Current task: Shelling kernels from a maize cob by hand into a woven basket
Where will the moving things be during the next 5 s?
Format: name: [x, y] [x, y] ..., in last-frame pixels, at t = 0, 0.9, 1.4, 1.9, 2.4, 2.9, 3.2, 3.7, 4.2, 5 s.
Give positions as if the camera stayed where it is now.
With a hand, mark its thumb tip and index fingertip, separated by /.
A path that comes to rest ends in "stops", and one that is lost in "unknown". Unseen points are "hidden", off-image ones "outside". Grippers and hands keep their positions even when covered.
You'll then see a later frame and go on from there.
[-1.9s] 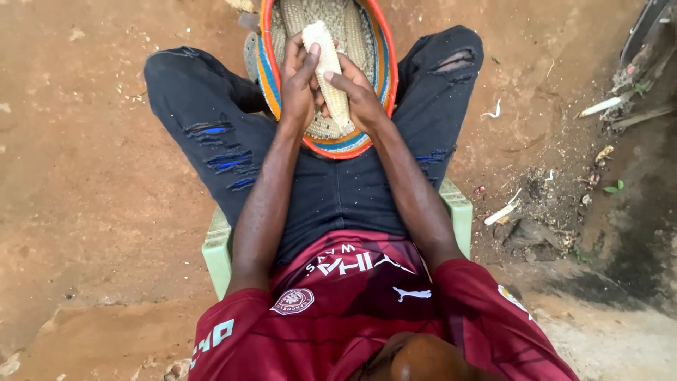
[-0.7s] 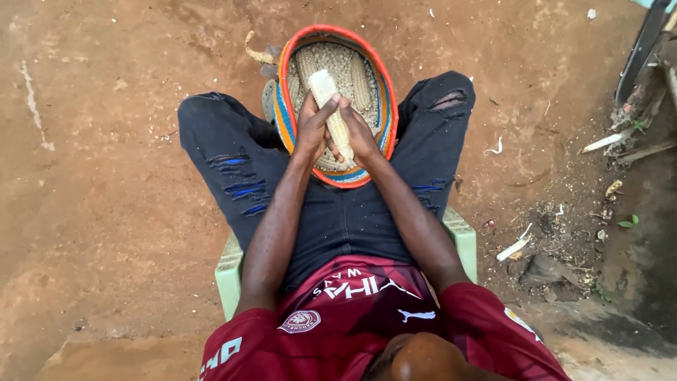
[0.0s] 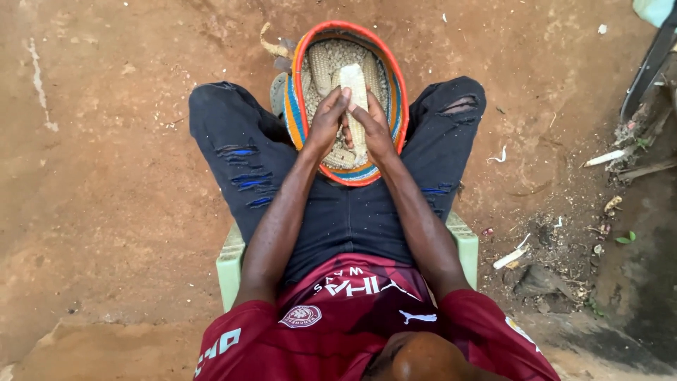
white maize cob: [355, 108] [347, 109] [347, 110] [356, 111] [357, 99] [347, 109] [344, 103] [343, 106] stops
left hand: [347, 90]/[359, 87] [336, 89]/[348, 81] [334, 90]/[344, 81] [349, 94]/[352, 82] [361, 100]/[363, 80] [357, 102]/[354, 93] [350, 96]/[351, 88] [353, 96]/[352, 90] [356, 97]/[354, 93] [350, 93]/[345, 89]
right hand: [350, 107]/[348, 96] [350, 113]/[342, 89] [347, 115]/[340, 90] [358, 101]/[348, 97] [368, 89]/[366, 76] [364, 94]/[354, 88] [369, 92]/[362, 85] stops

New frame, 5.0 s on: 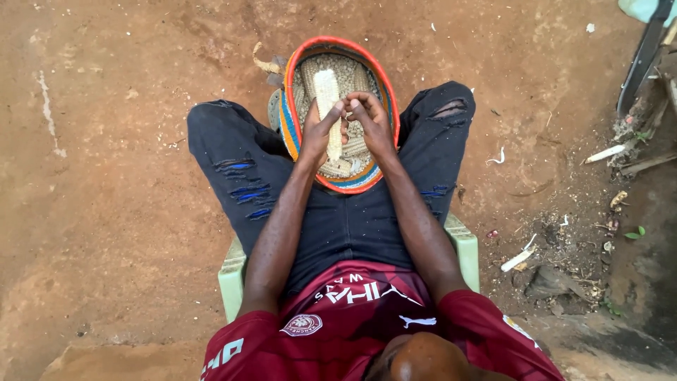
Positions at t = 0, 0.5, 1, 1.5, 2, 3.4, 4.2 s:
white maize cob: [330, 114] [335, 118] [339, 117] [325, 113] [339, 117] stops
left hand: [340, 103]/[335, 99] [349, 112]/[340, 100] [352, 114]/[345, 99] [330, 94]/[338, 90] [334, 95]/[352, 90] [333, 99]/[348, 102] [331, 102]/[342, 98]
right hand: [354, 101]/[350, 95] [358, 100]/[354, 95] [359, 101]/[356, 95] [333, 118]/[332, 112] [345, 119]/[332, 106] [339, 119]/[333, 108] [339, 123]/[331, 107]

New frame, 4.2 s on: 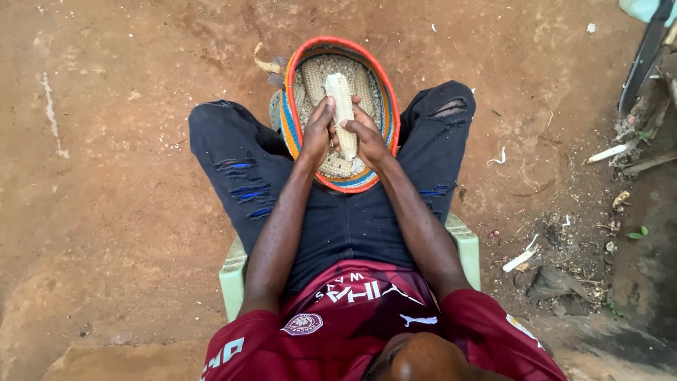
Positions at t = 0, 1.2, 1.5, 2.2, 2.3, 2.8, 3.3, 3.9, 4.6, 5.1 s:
white maize cob: [342, 115] [342, 114] [348, 116] [339, 114] [340, 114] [341, 113] [356, 100] [344, 106] stops
left hand: [330, 102]/[342, 98] [330, 98]/[341, 100] [333, 99]/[342, 99] [326, 94]/[332, 93] [331, 95]/[337, 92] [329, 95]/[336, 90] [343, 107]/[346, 96] [346, 109]/[351, 108] [346, 110]/[350, 101] [351, 112]/[351, 99]
right hand: [339, 123]/[331, 107] [334, 125]/[331, 105] [335, 121]/[335, 112] [339, 120]/[332, 100] [341, 118]/[333, 101] [340, 120]/[338, 99] [355, 100]/[354, 87] [356, 100]/[346, 109] [364, 97]/[352, 90] [366, 96]/[354, 93]

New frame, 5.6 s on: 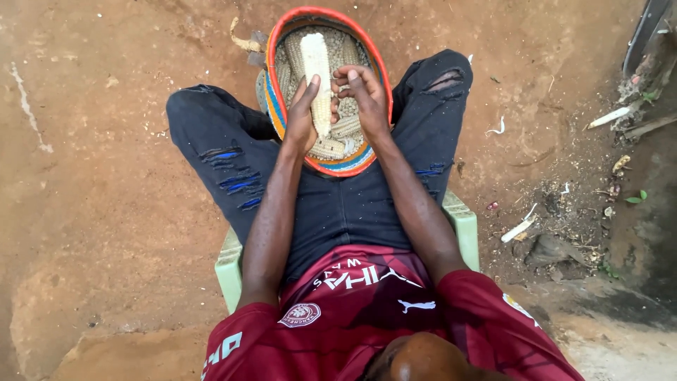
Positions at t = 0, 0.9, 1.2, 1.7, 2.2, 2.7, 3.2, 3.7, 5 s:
white maize cob: [317, 84] [303, 69] [305, 77] [330, 81] [336, 82] [337, 80] [334, 80] [327, 79] [327, 78]
left hand: [319, 79]/[326, 77] [309, 77]/[310, 69] [296, 68]/[324, 67] [318, 75]/[331, 83] [327, 80]/[337, 71] [327, 82]/[333, 66] [328, 81]/[336, 71] [323, 79]/[322, 70] [319, 77]/[331, 63]
right hand: [352, 74]/[341, 72] [369, 50]/[373, 43] [328, 90]/[327, 87] [336, 97]/[322, 78] [335, 98]/[327, 78] [335, 93]/[328, 84] [333, 92]/[326, 86] [332, 89]/[322, 80] [335, 99]/[319, 78]

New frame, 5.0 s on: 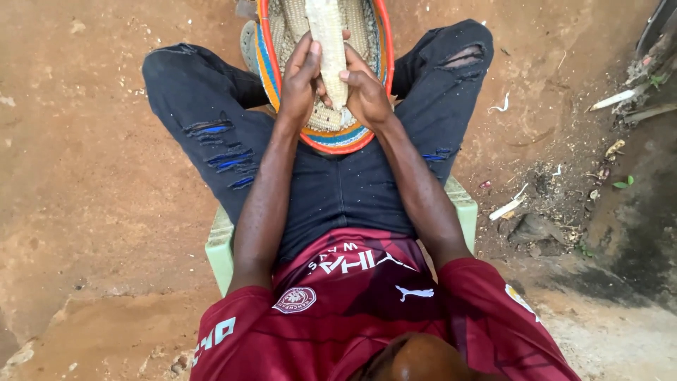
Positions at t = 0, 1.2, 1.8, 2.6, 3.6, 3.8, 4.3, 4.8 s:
white maize cob: [329, 47] [331, 47] [328, 48] [310, 39] [312, 44] [310, 45] [301, 44] [321, 49]
left hand: [320, 46]/[334, 29] [324, 49]/[332, 33] [327, 48]/[334, 32] [310, 45]/[309, 15] [331, 57]/[323, 42] [324, 51]/[321, 38] [307, 40]/[318, 31] [316, 43]/[339, 30]
right hand: [337, 73]/[319, 45] [339, 62]/[325, 49] [348, 50]/[323, 51] [365, 39]/[351, 54] [359, 44]/[346, 51] [356, 43]/[346, 52] [347, 47]/[341, 57] [330, 75]/[313, 57]

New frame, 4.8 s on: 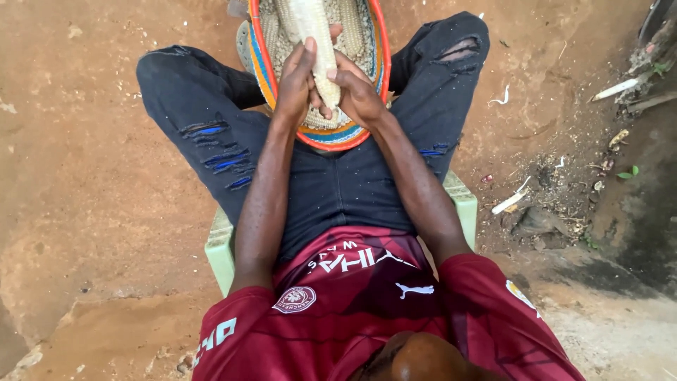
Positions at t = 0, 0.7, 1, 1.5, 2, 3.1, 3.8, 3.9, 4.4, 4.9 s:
white maize cob: [316, 48] [322, 47] [319, 47] [319, 47] [315, 42] [299, 33] [302, 27] [303, 27] [306, 30] [313, 31]
left hand: [311, 42]/[334, 27] [318, 43]/[332, 33] [315, 44]/[322, 31] [318, 44]/[326, 37] [313, 39]/[317, 25] [307, 40]/[305, 28] [325, 51]/[310, 31] [328, 55]/[311, 30] [325, 51]/[316, 33] [325, 51]/[322, 42]
right hand: [326, 73]/[309, 56] [329, 66]/[316, 49] [327, 71]/[321, 37] [334, 67]/[323, 36] [328, 67]/[316, 44] [350, 38]/[340, 66] [349, 39]/[336, 56] stops

